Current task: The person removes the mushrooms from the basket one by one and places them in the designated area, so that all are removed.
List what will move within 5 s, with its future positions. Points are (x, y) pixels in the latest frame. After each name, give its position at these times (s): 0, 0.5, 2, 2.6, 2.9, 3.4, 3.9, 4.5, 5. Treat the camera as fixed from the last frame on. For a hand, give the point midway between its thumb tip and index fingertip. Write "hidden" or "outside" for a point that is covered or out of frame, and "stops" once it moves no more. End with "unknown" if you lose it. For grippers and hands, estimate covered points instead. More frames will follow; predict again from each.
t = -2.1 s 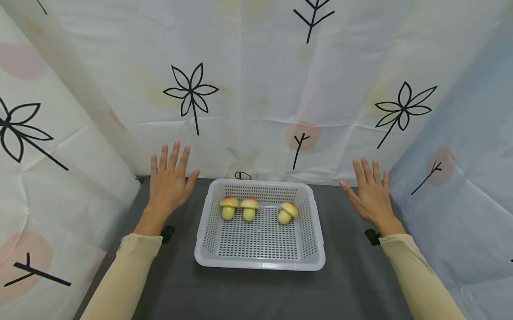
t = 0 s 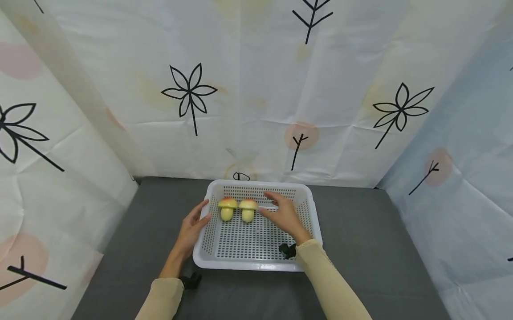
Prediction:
yellow toy mushroom with reddish cap: (248, 210) (248, 210) (247, 212) (247, 213) (247, 212) (249, 206) (254, 205) (265, 206) (282, 204)
right hand: (260, 202) (252, 202) (244, 210) (243, 207) (244, 205) (246, 199) (252, 200) (263, 202) (282, 199)

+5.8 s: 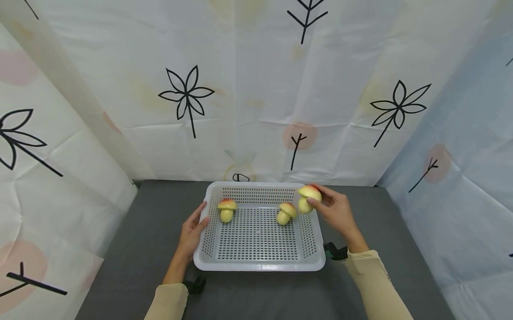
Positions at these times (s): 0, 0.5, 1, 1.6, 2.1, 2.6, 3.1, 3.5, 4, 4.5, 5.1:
yellow toy mushroom with reddish cap: (308, 198) (325, 195) (337, 199) (336, 208) (329, 214) (327, 217) stops
right hand: (310, 192) (328, 189) (342, 193) (340, 202) (331, 207) (329, 210) (328, 212) (328, 212) (327, 212) (327, 212) (331, 207)

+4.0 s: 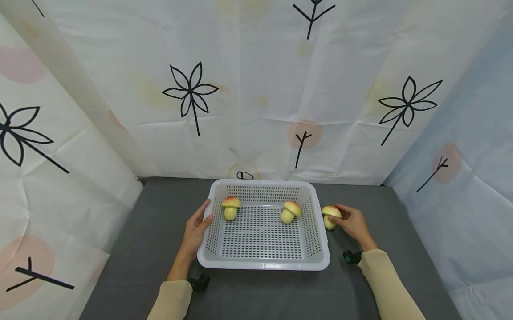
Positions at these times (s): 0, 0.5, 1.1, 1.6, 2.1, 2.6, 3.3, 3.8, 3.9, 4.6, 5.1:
right hand: (332, 211) (332, 211) (336, 206) (336, 197) (323, 190) (298, 191) (290, 197) (288, 201) (288, 202) (288, 206) (284, 209)

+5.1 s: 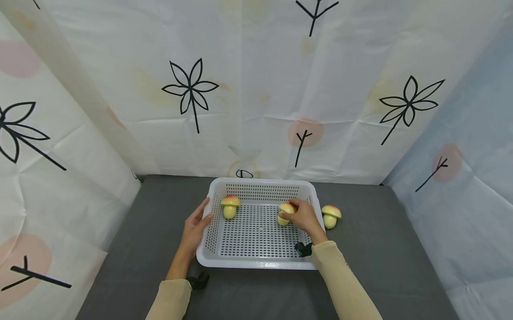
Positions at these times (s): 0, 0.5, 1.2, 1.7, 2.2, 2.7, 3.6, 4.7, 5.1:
yellow toy mushroom with reddish cap: (285, 213) (283, 215) (282, 217) (280, 211) (280, 206) (283, 204) (323, 201) (353, 215) (356, 219)
right hand: (284, 208) (283, 210) (283, 212) (281, 206) (281, 201) (285, 199) (325, 196) (357, 208) (359, 213)

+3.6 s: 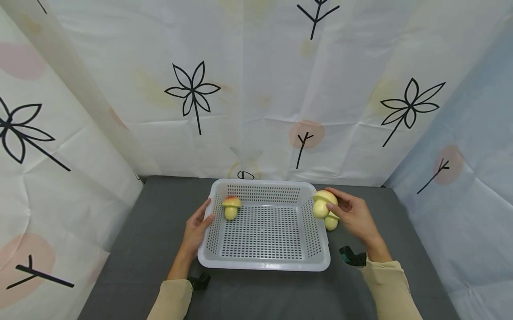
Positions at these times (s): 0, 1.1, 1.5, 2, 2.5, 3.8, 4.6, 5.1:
yellow toy mushroom with reddish cap: (324, 203) (355, 216) stops
right hand: (326, 198) (358, 210) (360, 214) (357, 215) (356, 215) (357, 208) (338, 200) (316, 197)

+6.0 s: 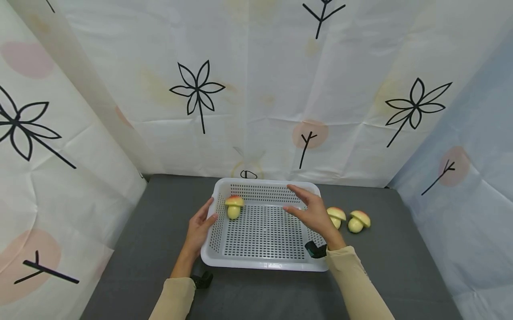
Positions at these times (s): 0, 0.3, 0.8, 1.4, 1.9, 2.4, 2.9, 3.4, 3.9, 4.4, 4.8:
right hand: (285, 197) (274, 197) (256, 198) (241, 200) (234, 202) (233, 202) (232, 204) (230, 206) stops

